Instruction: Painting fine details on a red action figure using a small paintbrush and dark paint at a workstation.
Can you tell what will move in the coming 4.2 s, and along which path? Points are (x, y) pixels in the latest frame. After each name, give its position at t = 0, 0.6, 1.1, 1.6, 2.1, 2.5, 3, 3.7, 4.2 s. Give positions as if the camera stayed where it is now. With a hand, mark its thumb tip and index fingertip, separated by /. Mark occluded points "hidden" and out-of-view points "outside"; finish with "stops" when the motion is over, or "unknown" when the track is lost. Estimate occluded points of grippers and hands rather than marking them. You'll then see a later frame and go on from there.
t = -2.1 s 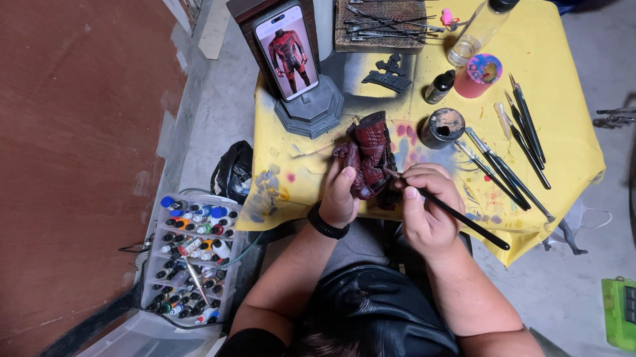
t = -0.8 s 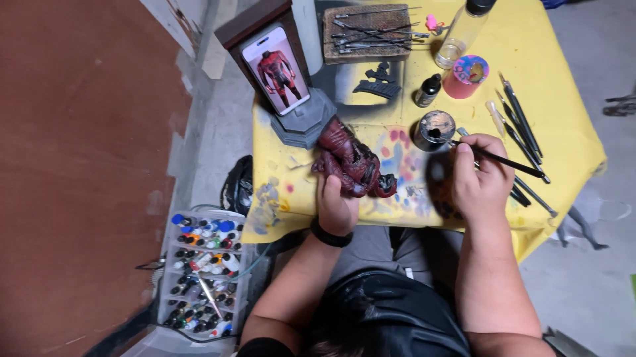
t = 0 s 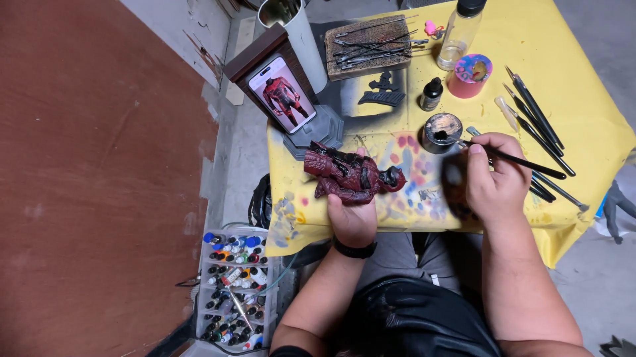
red action figure: (350, 174) (348, 172) (350, 168) (362, 166) (362, 166) (362, 166) (362, 167) (362, 171) (366, 181)
long black fine-tipped paintbrush: (511, 158) (515, 159) (516, 161) (514, 160) (494, 155) (493, 155) (518, 173) (442, 215) (451, 235)
left hand: (333, 195)/(332, 156) (330, 193)/(325, 154) (333, 189)/(333, 150) (350, 184)/(339, 156) (350, 177)/(340, 158) (351, 177)/(340, 159) (357, 184)/(343, 158) (347, 190)/(361, 174) (365, 189)/(370, 179)
right hand: (480, 146)/(476, 141) (481, 145)/(479, 142) (483, 147)/(482, 141) (483, 147)/(480, 143) (468, 144)/(467, 142) (468, 146)/(465, 143) (478, 156)/(476, 154) (408, 205)/(409, 202) (410, 215)/(413, 211)

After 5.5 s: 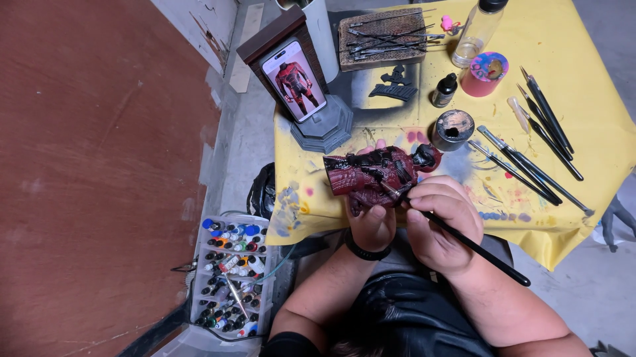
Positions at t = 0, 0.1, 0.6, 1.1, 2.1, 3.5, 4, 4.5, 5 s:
red action figure: (378, 175) (378, 174) (379, 175) (379, 175) (380, 174) (389, 171) (397, 175) stops
long black fine-tipped paintbrush: (453, 232) (452, 232) (453, 232) (457, 233) (456, 233) (517, 206) (504, 208) stops
left hand: (379, 183)/(376, 168) (380, 183)/(376, 168) (384, 183)/(377, 166) (388, 184)/(377, 165) (397, 186)/(378, 164) (395, 187)/(375, 156) (397, 192)/(381, 161) stops
right hand: (410, 209)/(412, 204) (408, 210)/(412, 206) (408, 210)/(412, 206) (411, 210)/(414, 206) (413, 208)/(416, 205) (466, 188)/(469, 187) (451, 189)/(456, 187) stops

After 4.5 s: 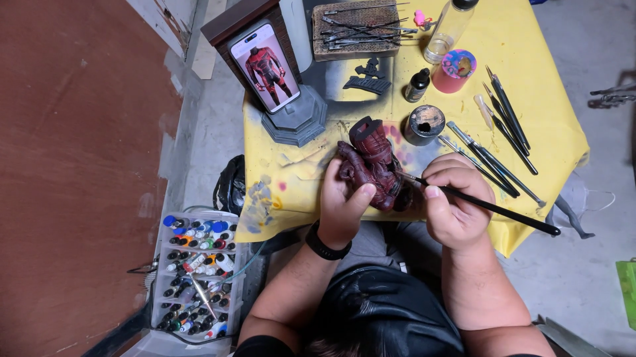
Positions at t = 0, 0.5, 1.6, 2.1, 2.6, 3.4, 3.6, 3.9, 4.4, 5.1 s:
red action figure: (375, 168) (377, 168) (367, 163) (346, 156) (341, 161) (310, 179) (308, 181) (305, 180) (332, 153) (334, 145)
long black fine-tipped paintbrush: (477, 201) (478, 199) (509, 183) (504, 162) (505, 160) stops
left hand: (375, 184)/(361, 154) (376, 186)/(363, 158) (353, 171)/(357, 153) (319, 147)/(343, 131) (309, 150)/(359, 143) (310, 167)/(345, 163) (320, 168)/(343, 165) (322, 169)/(339, 165) (299, 158)/(333, 128) (324, 164)/(316, 140)
right hand: (426, 181)/(430, 181) (428, 180)/(430, 180) (469, 171)/(475, 169) (480, 153)/(484, 152) stops

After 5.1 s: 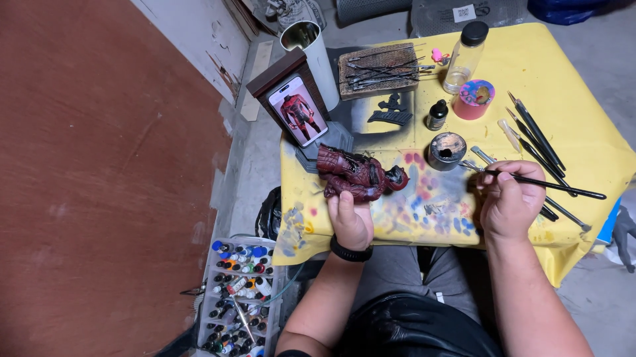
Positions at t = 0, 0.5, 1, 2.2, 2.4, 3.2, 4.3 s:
red action figure: (357, 175) (359, 175) (365, 174) (363, 179) (364, 180) (380, 208) (459, 189)
long black fine-tipped paintbrush: (534, 181) (533, 181) (525, 179) (529, 180) (532, 180) (471, 210) (543, 128)
left hand: (348, 192)/(342, 171) (352, 193)/(347, 171) (358, 191)/(347, 167) (363, 198)/(341, 172) (367, 200)/(342, 173) (400, 228)/(373, 199) (427, 280)/(405, 209)
right hand: (501, 173)/(504, 172) (501, 174)/(505, 173) (503, 175)/(508, 172) (502, 174)/(507, 172) (503, 176)/(506, 173) (439, 204)/(457, 178) (490, 154)/(500, 119)

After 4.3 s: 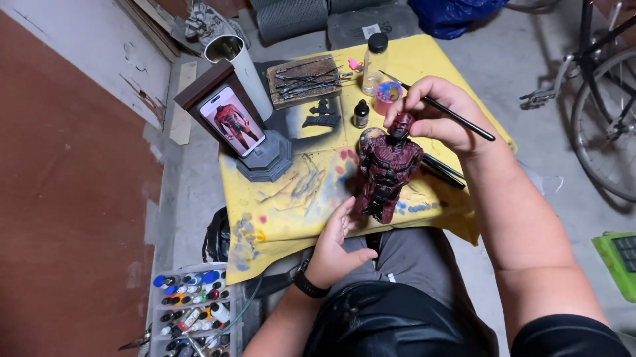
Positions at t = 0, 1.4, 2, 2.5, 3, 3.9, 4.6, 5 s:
red action figure: (388, 167) (357, 146) (355, 149) (337, 146) (330, 144) stops
long black fine-tipped paintbrush: (439, 106) (375, 99) (363, 102) (439, 97) (441, 154) (443, 142) (430, 145) (423, 146)
left hand: (377, 257)/(348, 197) (364, 190)/(344, 172) (361, 188)/(354, 171) (345, 184)/(344, 168) (341, 182)/(336, 166) stops
right hand: (405, 132)/(408, 103) (346, 123)/(343, 96) (336, 120)/(334, 95) (426, 81)/(407, 80) (418, 145)/(423, 142) (433, 141)/(437, 136) (411, 143)/(412, 142) (405, 144)/(404, 142)

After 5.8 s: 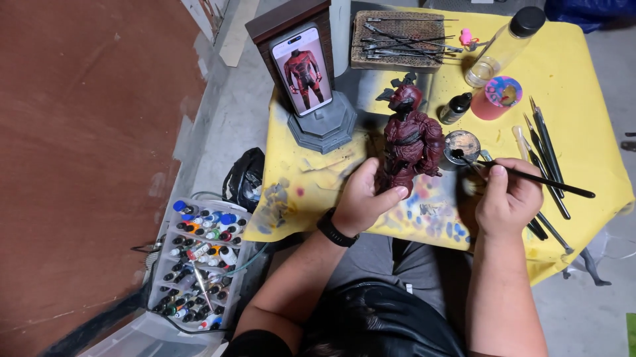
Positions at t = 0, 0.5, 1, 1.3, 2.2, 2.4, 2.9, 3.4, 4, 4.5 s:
red action figure: (410, 140) (411, 141) (410, 141) (414, 142) (426, 152) stops
long black fine-tipped paintbrush: (528, 177) (548, 182) (536, 192) (544, 215) (500, 226) (502, 229) (488, 231) stops
left hand: (405, 188)/(400, 171) (405, 188)/(399, 173) (405, 188)/(399, 171) (402, 188)/(400, 176) (405, 191)/(397, 180) (404, 192)/(397, 180) (406, 194)/(397, 182) (406, 194)/(397, 181) (408, 196)/(397, 180) (405, 194)/(395, 185)
right hand: (501, 166)/(500, 162) (520, 169)/(519, 166) (514, 175)/(519, 174) (514, 199)/(518, 196) (459, 203)/(464, 196) (459, 203)/(464, 197) (452, 205)/(458, 201) (444, 205)/(452, 199) (446, 204)/(454, 198) (452, 203)/(458, 200)

